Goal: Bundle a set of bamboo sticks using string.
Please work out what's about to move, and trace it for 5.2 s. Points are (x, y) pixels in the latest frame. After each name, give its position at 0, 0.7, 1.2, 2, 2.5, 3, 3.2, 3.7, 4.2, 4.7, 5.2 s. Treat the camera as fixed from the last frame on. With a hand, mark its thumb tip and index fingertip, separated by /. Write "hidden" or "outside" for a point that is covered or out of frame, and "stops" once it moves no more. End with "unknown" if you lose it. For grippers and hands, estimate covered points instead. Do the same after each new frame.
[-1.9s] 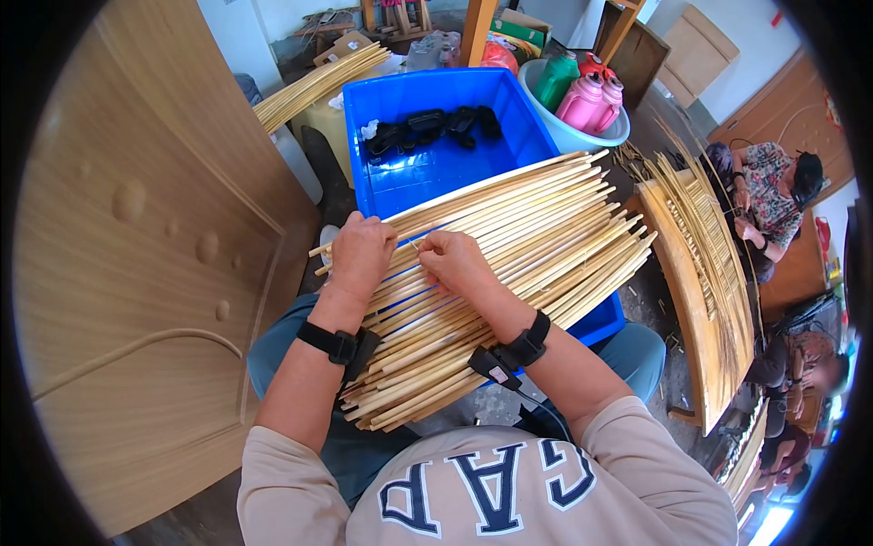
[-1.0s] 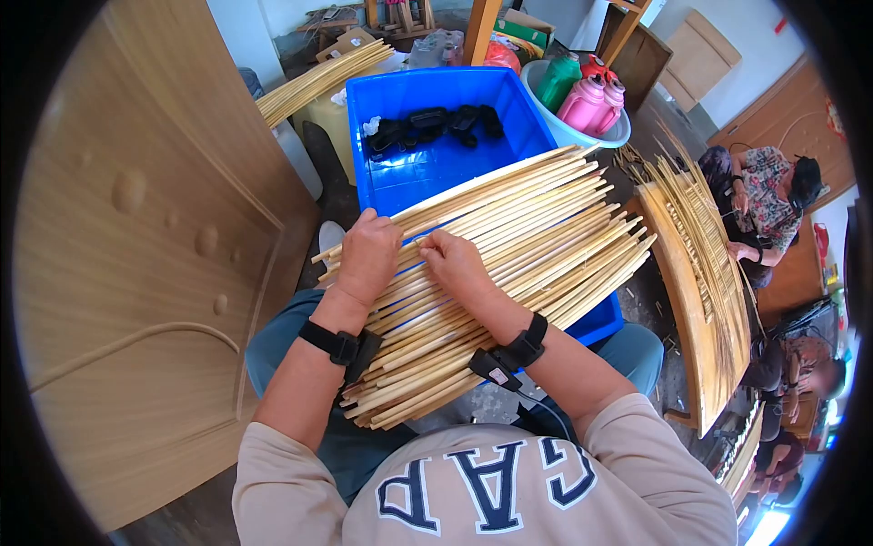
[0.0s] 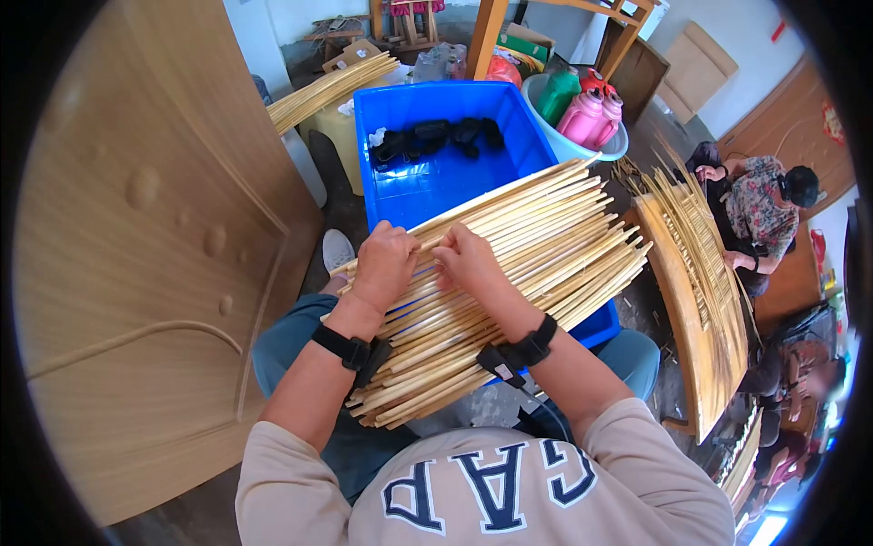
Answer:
needle with thin string: (432, 250) (414, 231) (470, 176) (469, 181) (423, 243) stops
left hand: (413, 250)/(416, 244) (407, 245)/(407, 243) (402, 242)/(406, 244) (401, 237)/(400, 235) (402, 234)/(398, 231) stops
right hand: (433, 243)/(438, 246) (418, 227)/(419, 224) (474, 160)/(470, 166) (472, 179)/(470, 183) (428, 246)/(429, 250) (431, 249)/(429, 256) (432, 250)/(429, 256) (432, 252)/(429, 258) (426, 251)/(429, 251) stops

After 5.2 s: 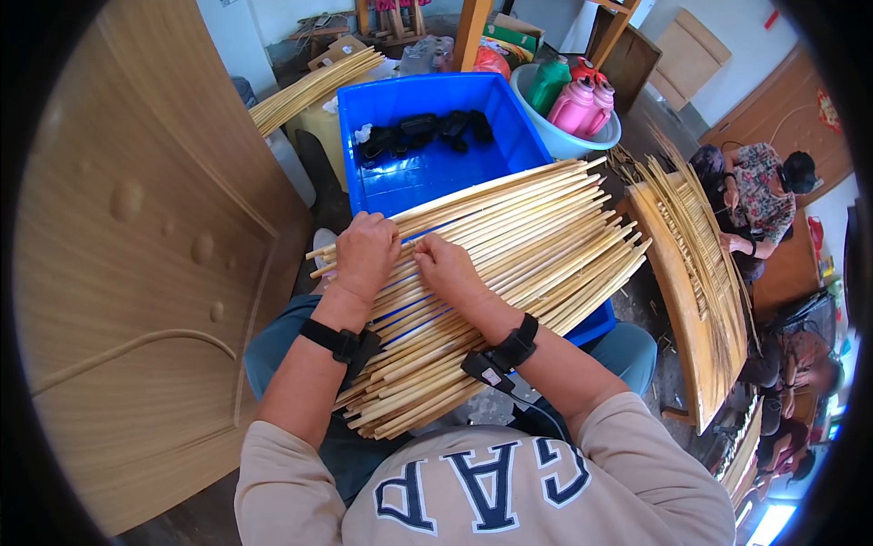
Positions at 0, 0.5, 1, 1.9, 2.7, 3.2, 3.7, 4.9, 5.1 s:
right hand: (415, 250)/(419, 249) (421, 250)/(421, 257) (418, 251)/(421, 257) (419, 243)/(421, 246) (419, 251)/(421, 256) (415, 249)/(422, 249) (416, 247)/(423, 246) (419, 241)/(424, 244) (441, 220)/(453, 211)

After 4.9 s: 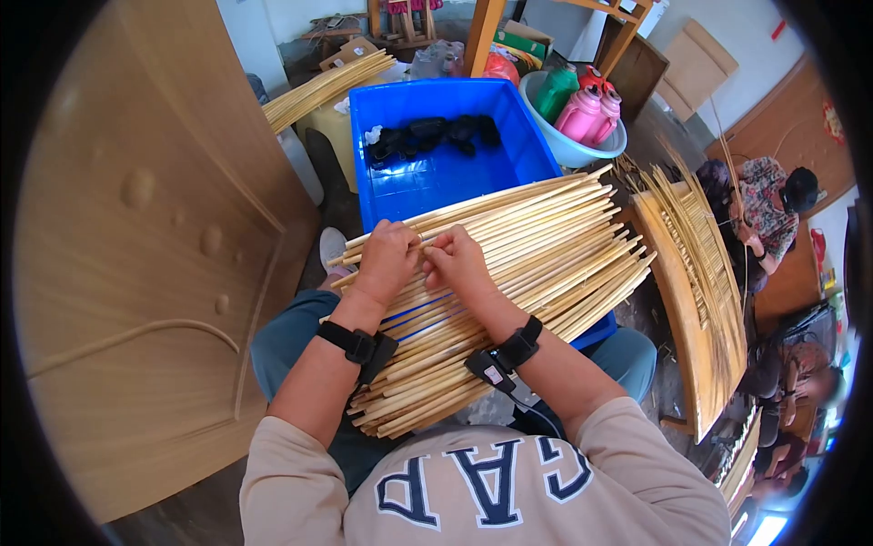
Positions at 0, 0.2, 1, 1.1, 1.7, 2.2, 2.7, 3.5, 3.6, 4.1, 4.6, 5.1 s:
needle with thin string: (423, 248) (422, 249) (415, 238) (417, 237) (442, 203) (524, 174) (454, 199) (425, 245) stops
left hand: (412, 246)/(414, 240) (408, 246)/(410, 242) (410, 249)/(411, 242) (411, 250)/(412, 243) (413, 261)/(411, 256) (407, 249)/(410, 245) (403, 240)/(402, 240) stops
right hand: (429, 242)/(433, 245) (452, 223)/(463, 214) (419, 233)/(425, 229) (418, 228)/(425, 226) (447, 182)/(449, 188) (539, 161)/(534, 165) (453, 201)/(452, 204) (430, 249)/(429, 255) (431, 249)/(429, 255) (428, 247)/(430, 253) stops

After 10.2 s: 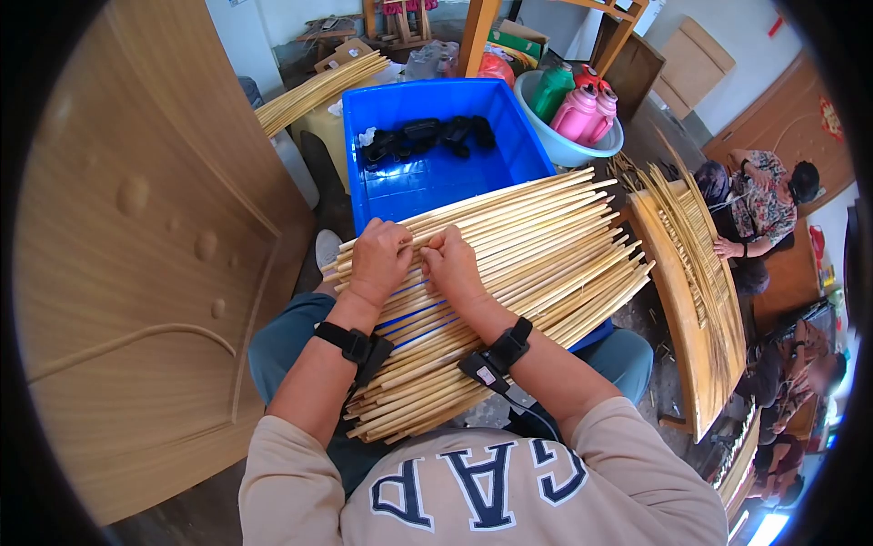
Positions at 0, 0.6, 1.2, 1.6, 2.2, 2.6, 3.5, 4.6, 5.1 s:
needle with thin string: (420, 250) (419, 251) (408, 234) (413, 206) (520, 154) (530, 160) (444, 205) (417, 243) (416, 243)
left hand: (406, 243)/(406, 239) (405, 248)/(406, 242) (402, 244)/(398, 240) (403, 250)/(402, 244) (396, 248)/(400, 243) (391, 245)/(398, 241) (392, 235)/(390, 231) stops
right hand: (423, 245)/(433, 244) (438, 232)/(443, 230) (410, 230)/(413, 224) (421, 184)/(424, 188) (529, 143)/(522, 146) (543, 147)/(537, 153) (442, 202)/(441, 202) (425, 246)/(424, 251) (423, 250)/(420, 251)

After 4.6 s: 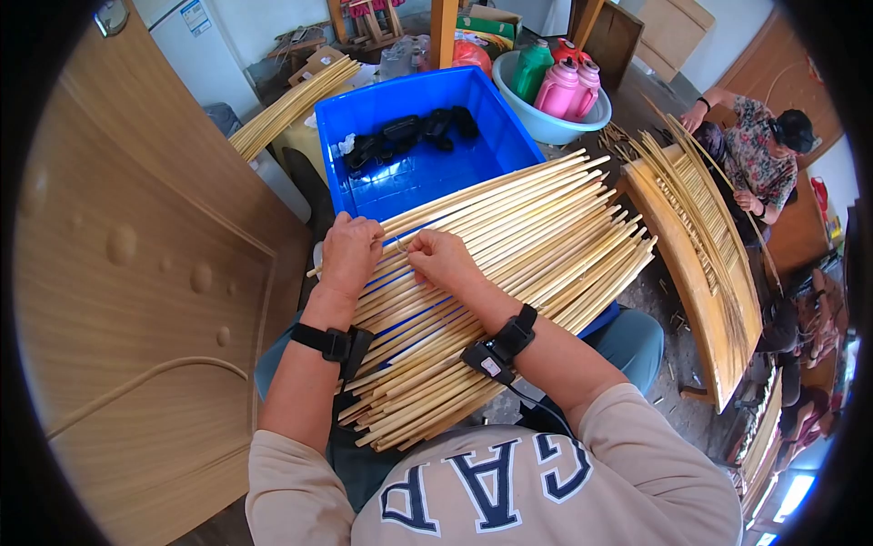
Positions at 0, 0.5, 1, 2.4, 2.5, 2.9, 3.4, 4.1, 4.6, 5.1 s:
needle with thin string: (402, 248) (402, 249) (402, 248) (407, 250) (408, 250) (408, 251) (411, 252) (394, 231) (395, 229) (430, 205)
left hand: (374, 237)/(378, 233) (376, 238)/(378, 236) (375, 238)/(378, 234) (384, 246)/(388, 240) (389, 250)/(394, 244) (391, 249)/(396, 243) (393, 253)/(397, 247) (388, 247)/(388, 244) stops
right hand: (410, 250)/(410, 255) (409, 254)/(407, 256) (410, 252)/(407, 254) (411, 248)/(413, 248) (411, 246)/(414, 247) (412, 245)/(417, 248) (414, 242)/(423, 237) (398, 230)/(400, 227) (396, 225)/(401, 220) (431, 181)/(432, 186)

